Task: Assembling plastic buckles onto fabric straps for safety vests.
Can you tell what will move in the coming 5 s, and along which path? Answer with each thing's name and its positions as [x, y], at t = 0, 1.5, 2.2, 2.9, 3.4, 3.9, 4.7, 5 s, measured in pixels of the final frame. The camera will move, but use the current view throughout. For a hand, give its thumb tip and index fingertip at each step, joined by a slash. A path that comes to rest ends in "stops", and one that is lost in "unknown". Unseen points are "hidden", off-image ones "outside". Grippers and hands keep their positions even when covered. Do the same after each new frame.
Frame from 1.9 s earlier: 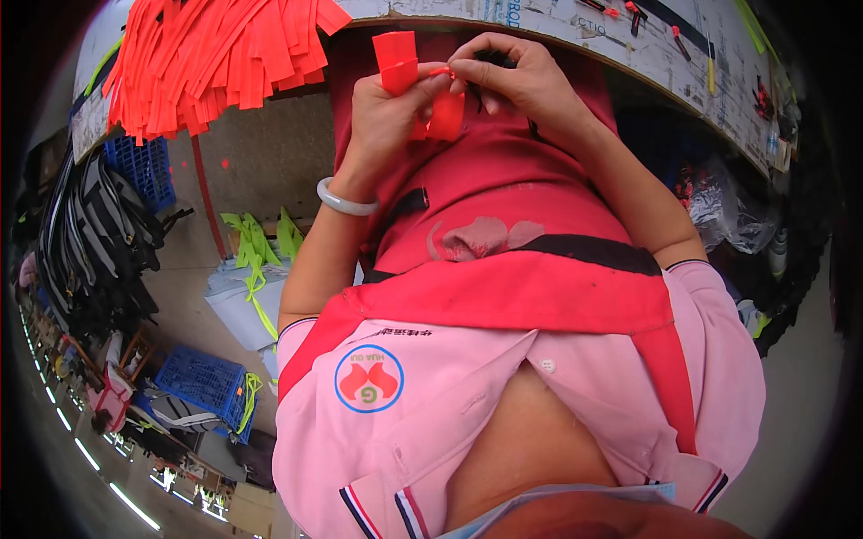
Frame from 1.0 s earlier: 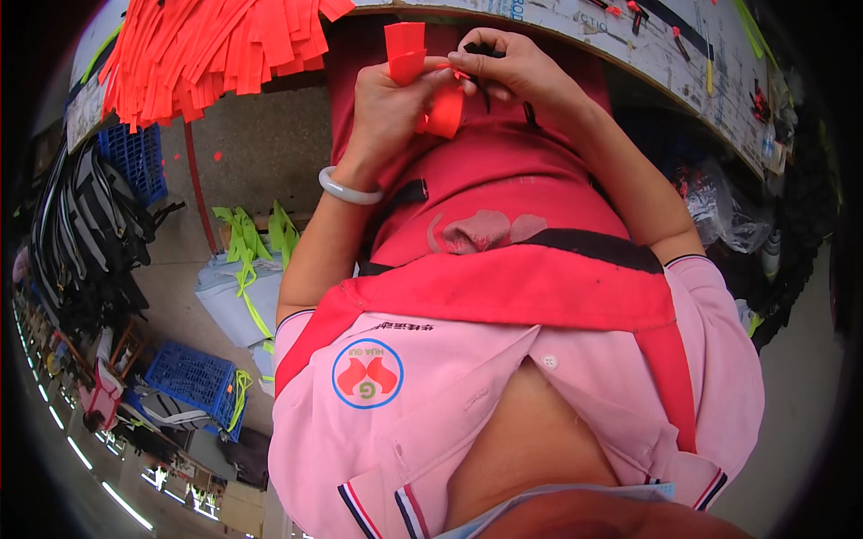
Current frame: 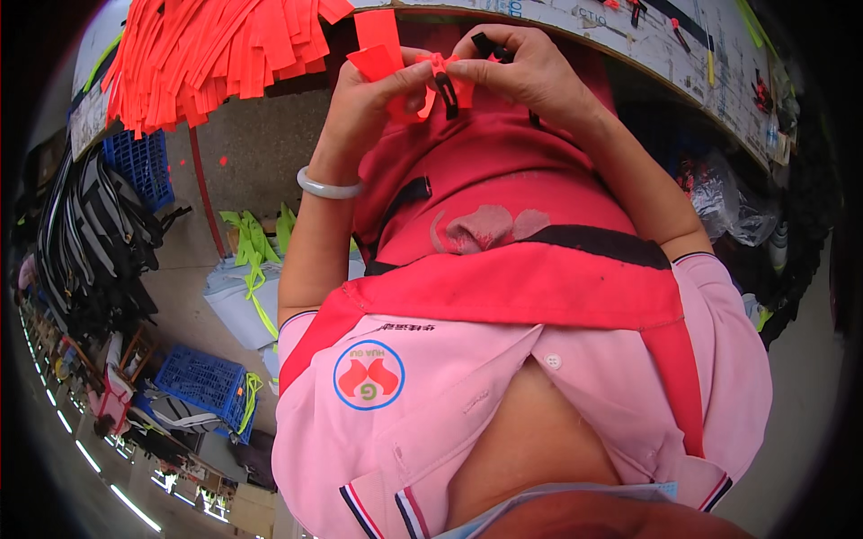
neon orange fabric strap: [456, 89] [440, 91] [495, 78] [503, 64] [497, 70] [495, 75] [468, 55] outside
black and orange plastic buckle: [445, 89] [459, 93] [493, 50] [483, 40] [501, 60] [482, 40] [479, 59] [448, 58]
handful of black plastic buckles: [492, 49] [498, 62] [515, 17] [511, 3] [527, 25] [500, 11] [505, 69] [484, 38]
left hand: [422, 62]/[433, 61] [447, 75]/[452, 65] [475, 30]/[486, 30] [473, 16]/[487, 12] [484, 39]/[491, 37] [485, 28]/[493, 26] [469, 39]/[473, 33] [366, 8]/[374, 3]
right hand: [455, 69]/[461, 71] [454, 75]/[454, 59] [490, 15]/[494, 22] outside/[504, 6] [501, 26]/[504, 22] [493, 5]/[502, 8] [474, 75]/[472, 60] [451, 45]/[443, 32]

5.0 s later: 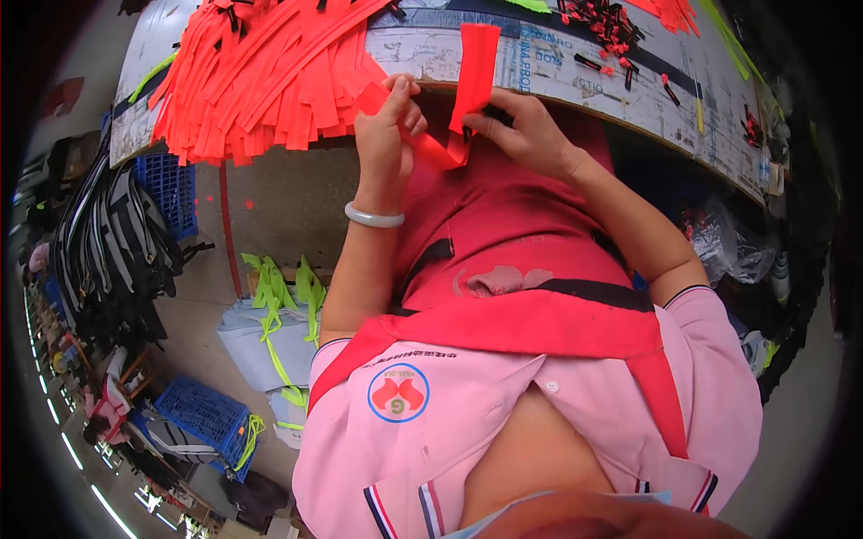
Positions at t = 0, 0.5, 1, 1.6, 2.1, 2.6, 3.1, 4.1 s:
neon orange fabric strap: [473, 78] [354, 53] [385, 85] stops
neon orange fabric strap: [429, 146] [434, 176] [441, 152] [452, 157] [458, 174] [464, 171] stops
black and orange plastic buckle: hidden hidden hidden hidden hidden [501, 148] [483, 132] [483, 150]
handful of black plastic buckles: [498, 115] [396, 14] [455, 106] [480, 121] [485, 132] [513, 107] [516, 95] [506, 122]
left hand: [401, 83]/[407, 77] [396, 128]/[403, 124] [454, 138]/[459, 138] [451, 132]/[453, 118] [453, 140]/[456, 138] [471, 138]/[473, 139] [458, 130]/[466, 128] [466, 138]/[474, 131]
right hand: [471, 121]/[464, 109] [374, 24]/[378, 26] [435, 123]/[436, 117] [464, 129]/[464, 120] [468, 141]/[470, 136] [493, 76]/[490, 91] [491, 106]/[486, 107] [481, 132]/[475, 122]

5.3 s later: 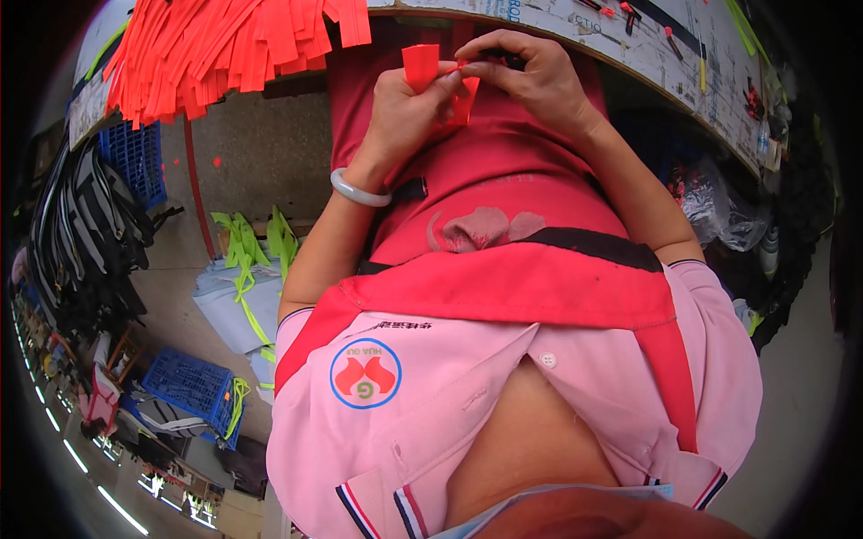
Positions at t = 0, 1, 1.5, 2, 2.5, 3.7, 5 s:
neon orange fabric strap: [453, 102] [451, 102] [451, 99] [443, 88] [426, 94] [412, 98] [432, 101]
black and orange plastic buckle: [461, 67] [472, 86] [466, 80] [454, 72] [448, 81] [451, 91] [448, 90]
handful of black plastic buckles: [504, 58] [490, 63] [500, 73] [506, 48] [488, 49] [474, 46] [485, 69]
left hand: [456, 76]/[467, 73] [448, 76]/[454, 70] [448, 70]/[458, 64] [430, 61]/[441, 54] [421, 59]/[435, 58] [432, 68]/[439, 68] [439, 78]/[448, 72]
right hand: [475, 69]/[467, 53] [464, 73]/[451, 66] [468, 74]/[455, 58] [467, 56]/[462, 52] [455, 64]/[454, 63] [457, 71]/[460, 74] [446, 78]/[445, 61]

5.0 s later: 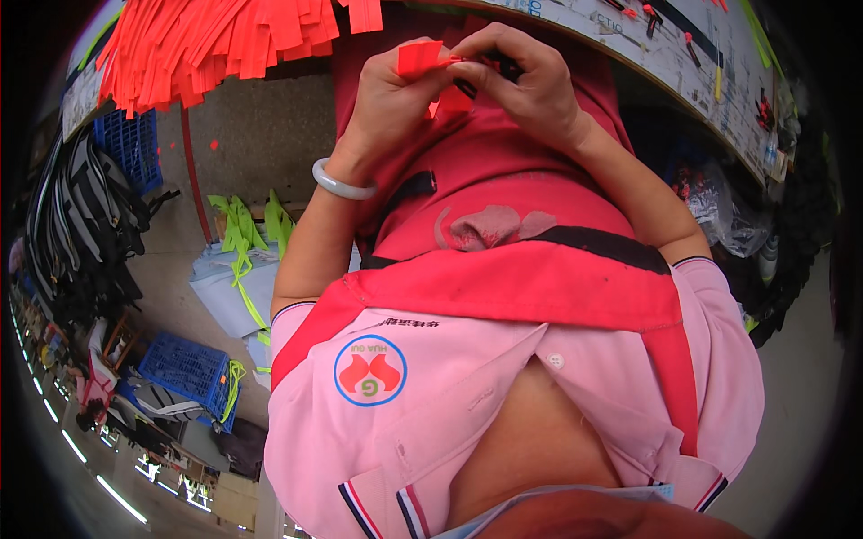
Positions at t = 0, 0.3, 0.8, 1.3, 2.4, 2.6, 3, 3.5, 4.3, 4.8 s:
neon orange fabric strap: [445, 94] [446, 99] [506, 73] [509, 69] [516, 75] [521, 73] [521, 72] [517, 77] [503, 65] [489, 61]
black and orange plastic buckle: [462, 84] [463, 81] [509, 33] [499, 23] [520, 54] [516, 34] [511, 30] [502, 29] [507, 50] [499, 59]
handful of black plastic buckles: [503, 65] [501, 56] [529, 8] outside [556, 41] [538, 13] [531, 12] [518, 10] [549, 46] [545, 51]
left hand: [453, 70]/[462, 64] [452, 67]/[459, 58] [489, 21]/[498, 23] [485, 17]/[496, 19] [502, 32]/[506, 27] [495, 17]/[512, 20] [500, 27]/[510, 24] [498, 26]/[503, 21] [493, 31]/[497, 23] [489, 26]/[494, 26]
right hand: [461, 71]/[460, 53] [460, 64]/[462, 48] [509, 7]/[513, 12] outside [528, 38]/[521, 33] [517, 11]/[517, 15] [512, 11]/[514, 16] [503, 4]/[510, 10] [512, 48]/[515, 38] [510, 49]/[504, 50]

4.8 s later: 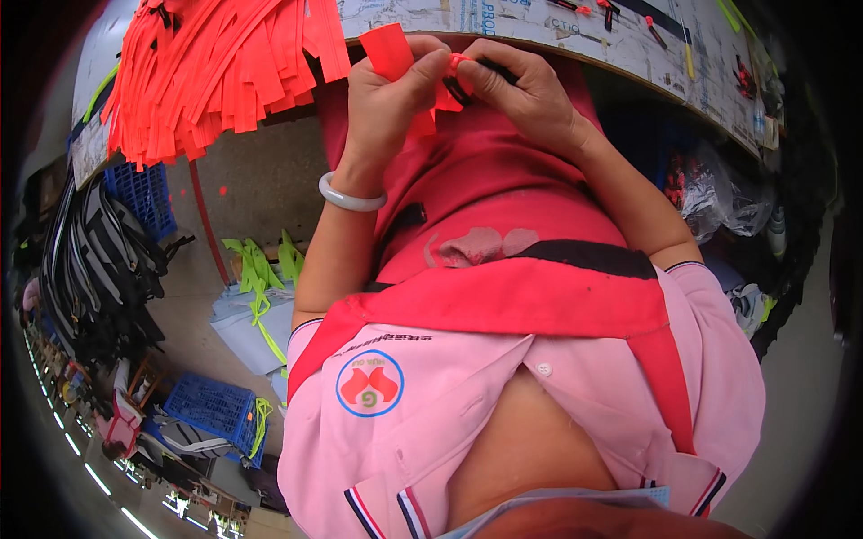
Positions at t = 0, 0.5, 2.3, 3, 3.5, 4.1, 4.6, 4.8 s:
neon orange fabric strap: [442, 92] [456, 108] [254, 25] [309, 38] stops
neon orange fabric strap: hidden hidden [320, 169] [367, 115] [410, 109] [407, 121] [436, 144] [422, 132]
black and orange plastic buckle: [456, 86] [453, 114] outside hidden hidden hidden hidden hidden
black and orange plastic buckle: hidden hidden hidden hidden hidden [456, 85] [461, 94] [431, 79]
handful of black plastic buckles: [496, 70] [488, 70] outside [376, 8] [420, 48] [447, 23] [463, 24] [474, 15]
left hand: [440, 57]/[446, 56] [444, 87]/[445, 80] [218, 132]/[234, 123] [333, 51]/[372, 47] [386, 67]/[385, 58] [397, 78]/[401, 75] [458, 105]/[462, 107] [425, 88]/[432, 82]
right hand: [462, 76]/[460, 77] [450, 79]/[451, 78] outside [342, 42]/[344, 50] [401, 60]/[400, 56] [424, 21]/[421, 43] outside/[434, 4] [449, 17]/[442, 36]

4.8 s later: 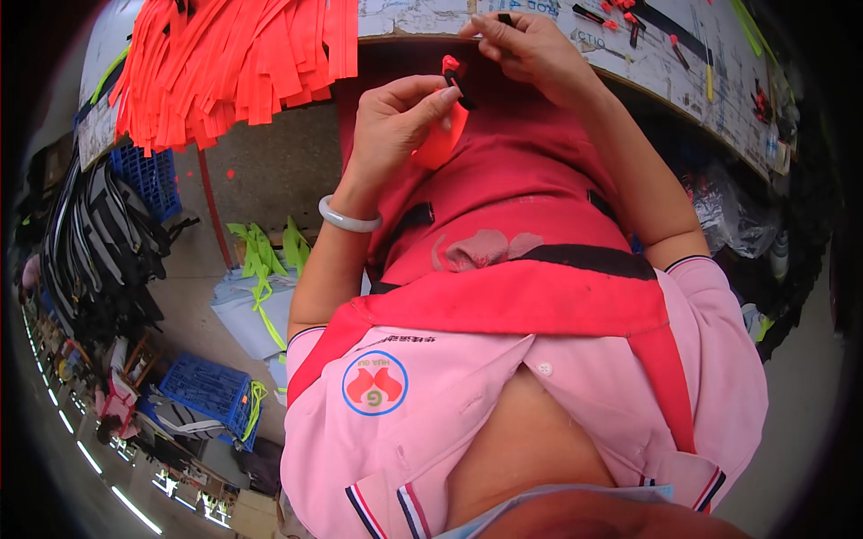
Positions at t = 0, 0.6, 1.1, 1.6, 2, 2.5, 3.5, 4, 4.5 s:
neon orange fabric strap: [442, 137] [448, 127] [448, 120] [444, 132] [444, 112] [442, 113] [446, 120] [444, 131] [443, 131]
black and orange plastic buckle: [456, 84] [463, 89] [481, 99] [472, 104] [461, 108] [450, 116] [458, 106] [456, 125] [456, 129]
handful of black plastic buckles: [504, 22] [508, 60] [506, 68] [492, 70] [504, 63] [500, 75] [495, 76] [491, 105] [492, 106]
left hand: [449, 93]/[455, 87] [447, 87]/[458, 78] [455, 93]/[464, 83] [449, 97]/[455, 86] [435, 91]/[448, 85] [428, 97]/[443, 90] [432, 95]/[439, 82] [439, 114]/[450, 104] [442, 112]/[455, 107]
right hand: [479, 22]/[469, 40] [465, 67]/[458, 71] [471, 75]/[465, 82] [461, 84]/[462, 88] [476, 71]/[467, 71] [459, 87]/[450, 82] [455, 87]/[451, 82] [448, 112]/[446, 93] [452, 112]/[452, 94]

